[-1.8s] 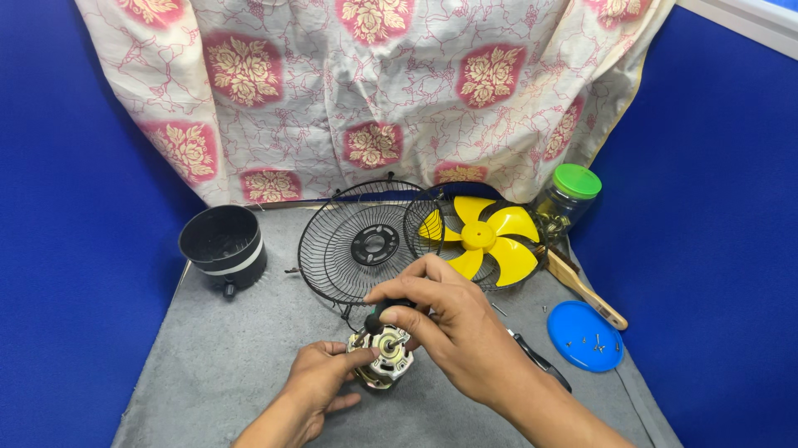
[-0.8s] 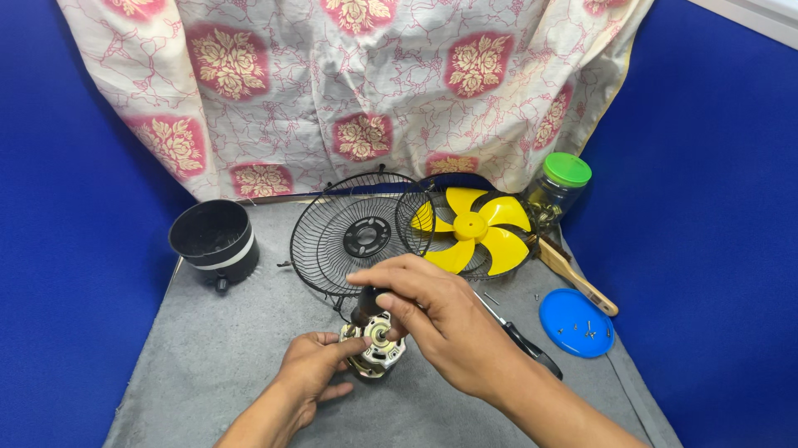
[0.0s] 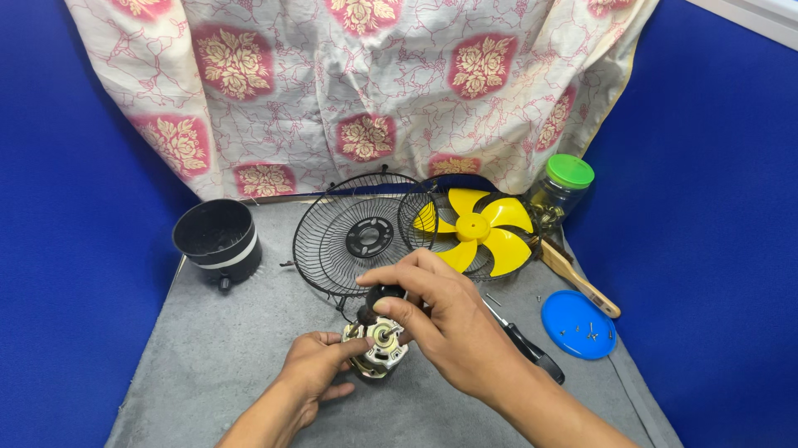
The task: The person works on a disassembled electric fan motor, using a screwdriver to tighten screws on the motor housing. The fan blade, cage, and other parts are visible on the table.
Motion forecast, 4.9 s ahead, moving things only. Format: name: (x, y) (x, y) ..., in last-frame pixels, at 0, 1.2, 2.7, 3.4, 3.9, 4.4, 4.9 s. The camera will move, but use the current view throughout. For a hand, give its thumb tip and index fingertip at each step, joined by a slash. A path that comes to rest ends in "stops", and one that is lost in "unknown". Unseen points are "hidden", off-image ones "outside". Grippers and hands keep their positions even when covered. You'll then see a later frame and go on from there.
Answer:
right hand: (381, 307)/(367, 275) (385, 316)/(367, 284) (383, 321)/(368, 292) (385, 316)/(363, 290) (381, 328)/(375, 299) (383, 317)/(370, 289) (382, 318)/(365, 292)

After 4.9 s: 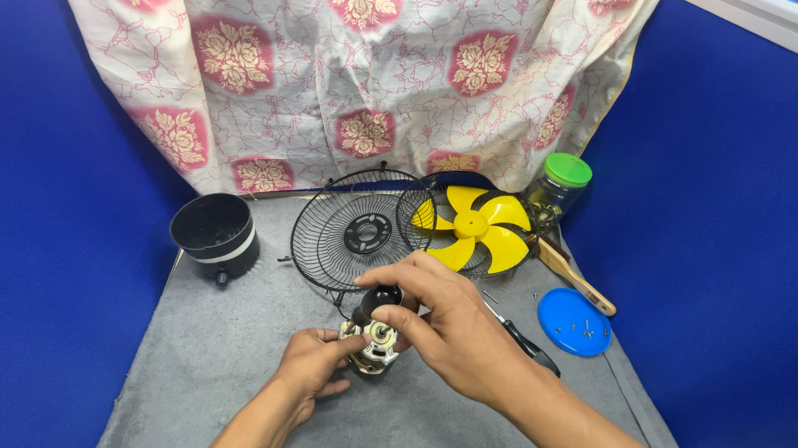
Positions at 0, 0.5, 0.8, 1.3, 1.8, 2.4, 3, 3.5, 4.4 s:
black-handled screwdriver: (377, 302) (385, 306) (382, 315) (380, 310) (380, 311) (395, 297) (384, 307) (390, 312) (427, 310)
left hand: (368, 339)/(356, 346) (368, 338)/(354, 347) (365, 339)/(355, 345) (367, 338)/(352, 345) (368, 339)/(355, 345) (369, 339)/(355, 345) (368, 338)/(356, 346) (371, 337)/(355, 344) (386, 333)/(352, 317)
right hand: (382, 315)/(365, 288) (380, 320)/(369, 295) (375, 332)/(366, 311) (385, 328)/(367, 299) (383, 326)/(379, 297) (384, 313)/(391, 283) (376, 327)/(386, 291) (389, 331)/(383, 298) (435, 324)/(437, 293)

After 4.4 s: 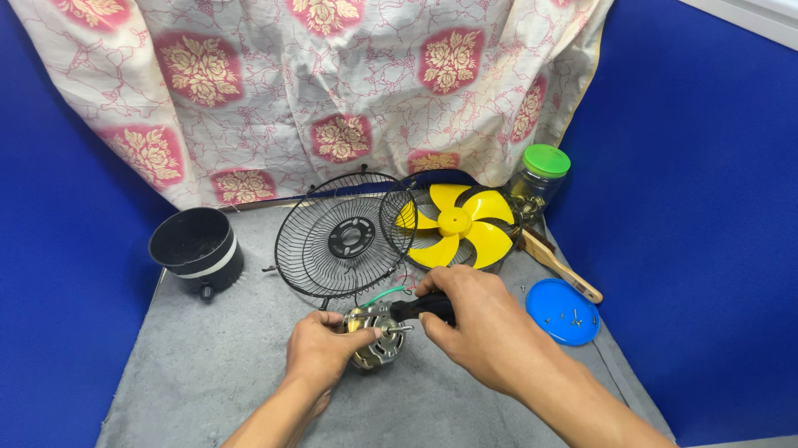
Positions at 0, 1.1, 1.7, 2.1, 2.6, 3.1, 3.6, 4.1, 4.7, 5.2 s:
metal fan motor: (377, 337) (375, 337) (365, 334) (364, 329) (362, 331) (361, 332) (361, 335) stops
black-handled screwdriver: (414, 309) (412, 329) (405, 327) (407, 328) (410, 329) (408, 336) (408, 347) (409, 351) (411, 356) (432, 363)
left hand: (378, 333)/(345, 318) (380, 338)/(348, 318) (367, 332)/(334, 310) (367, 329)/(337, 310) (366, 332)/(338, 310) (366, 334)/(334, 311) (367, 342)/(336, 315) (366, 343)/(337, 315) (368, 344)/(337, 318) (363, 352)/(341, 325)
right hand: (422, 322)/(423, 291) (420, 354)/(428, 309) (410, 352)/(423, 313) (414, 345)/(426, 321) (417, 346)/(434, 326) (415, 350)/(435, 348) (412, 354)/(428, 358) (416, 354)/(415, 380) (419, 362)/(420, 387) (444, 379)/(448, 390)

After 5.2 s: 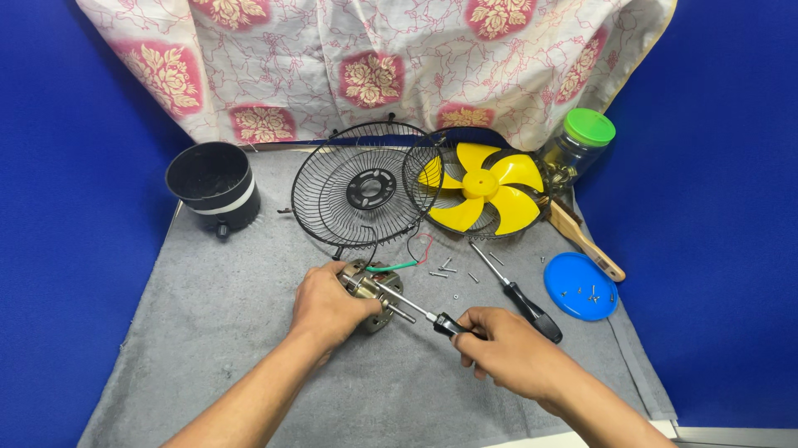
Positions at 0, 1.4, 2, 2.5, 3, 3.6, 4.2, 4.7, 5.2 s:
metal fan motor: (373, 296) (390, 318) (396, 319) (396, 294) (401, 298) (405, 301) (402, 297) (399, 296) (398, 291)
black-handled screwdriver: (445, 325) (430, 313) (442, 318) (453, 308) (458, 311) (456, 292) (469, 289) (457, 274) (469, 275)
black wire fan grille with center mounting ring: (370, 188) (370, 188) (370, 188) (370, 188) (370, 188) (370, 188) (366, 205) (362, 195) (362, 195)
left hand: (376, 308)/(354, 279) (377, 284)/(366, 306) (355, 287)/(364, 293) (346, 278)/(363, 274) (364, 291)/(365, 285) (354, 294)/(356, 292) (365, 295)/(343, 271) (360, 281)/(327, 242) (368, 270)/(349, 269)
right hand: (457, 341)/(459, 352) (404, 330)/(407, 284) (410, 327)/(413, 287) (420, 303)/(427, 275) (421, 304)/(430, 287) (414, 311)/(438, 296) (438, 282)/(446, 292) (447, 282)/(445, 268) (447, 277)/(449, 282)

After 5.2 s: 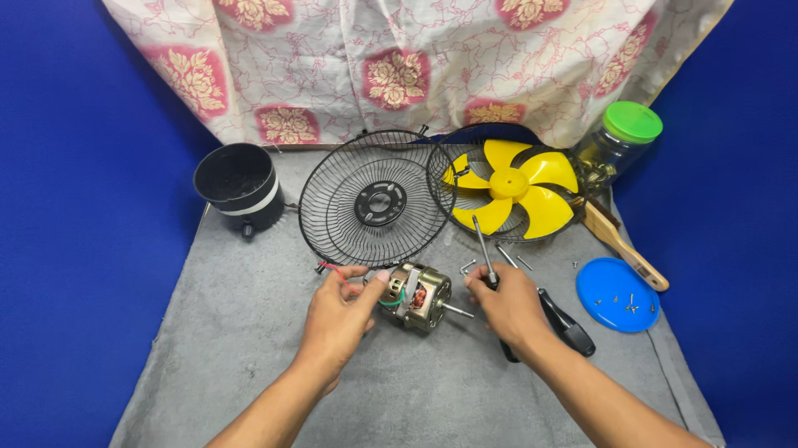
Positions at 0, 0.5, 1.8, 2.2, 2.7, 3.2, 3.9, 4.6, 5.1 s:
black-handled screwdriver: (491, 280) (462, 287) (458, 274) (461, 278) (470, 282) (469, 282) stops
long silver bolt: (448, 280) (431, 282) (419, 281) hidden hidden hidden hidden hidden hidden
left hand: (384, 276)/(366, 272) (408, 280)/(414, 235) (418, 287)/(426, 273) (418, 286)/(418, 276) (417, 285)/(419, 275) (418, 282)/(416, 274) stops
right hand: (468, 282)/(471, 287) (434, 291)/(431, 285) (431, 284)/(435, 287) (429, 284)/(433, 293) (432, 279)/(438, 294) (431, 276)/(438, 294) (432, 279)/(433, 291) (425, 290)/(435, 300) (429, 287)/(434, 296)

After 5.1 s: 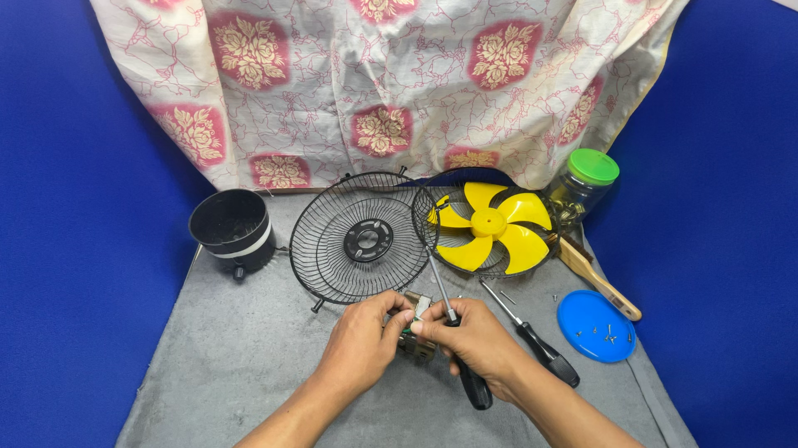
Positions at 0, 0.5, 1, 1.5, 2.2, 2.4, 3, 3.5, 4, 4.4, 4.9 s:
metal fan motor: (415, 327) (416, 326) (419, 326) (419, 328) (420, 332) (418, 334) (415, 341) (411, 345) (408, 346) (409, 342) (414, 347)
black-handled screwdriver: (453, 321) (451, 320) (459, 315) (478, 303) (474, 308) (477, 308) (467, 318) (454, 321) (443, 325) (449, 320) (448, 321)
long silver bolt: hidden hidden hidden (437, 296) (438, 304) (440, 303) (433, 316) hidden hidden hidden hidden
left hand: (411, 313)/(410, 312) (407, 313)/(404, 312) (404, 313)/(403, 315) (399, 292)/(401, 290) (391, 305)/(396, 310) (384, 309)/(391, 312) (390, 316)/(391, 319) (397, 323)/(393, 319) (398, 326)/(394, 323) (394, 324)/(391, 321) (404, 328)/(401, 324)
right hand: (419, 323)/(424, 332) (420, 320)/(423, 332) (421, 320)/(424, 322) (447, 304)/(446, 307) (448, 305)/(447, 312) (448, 305)/(446, 309) (438, 318)/(443, 324) (429, 324)/(434, 328) (417, 324)/(425, 326) (426, 322)/(434, 326) (428, 329)/(432, 322)

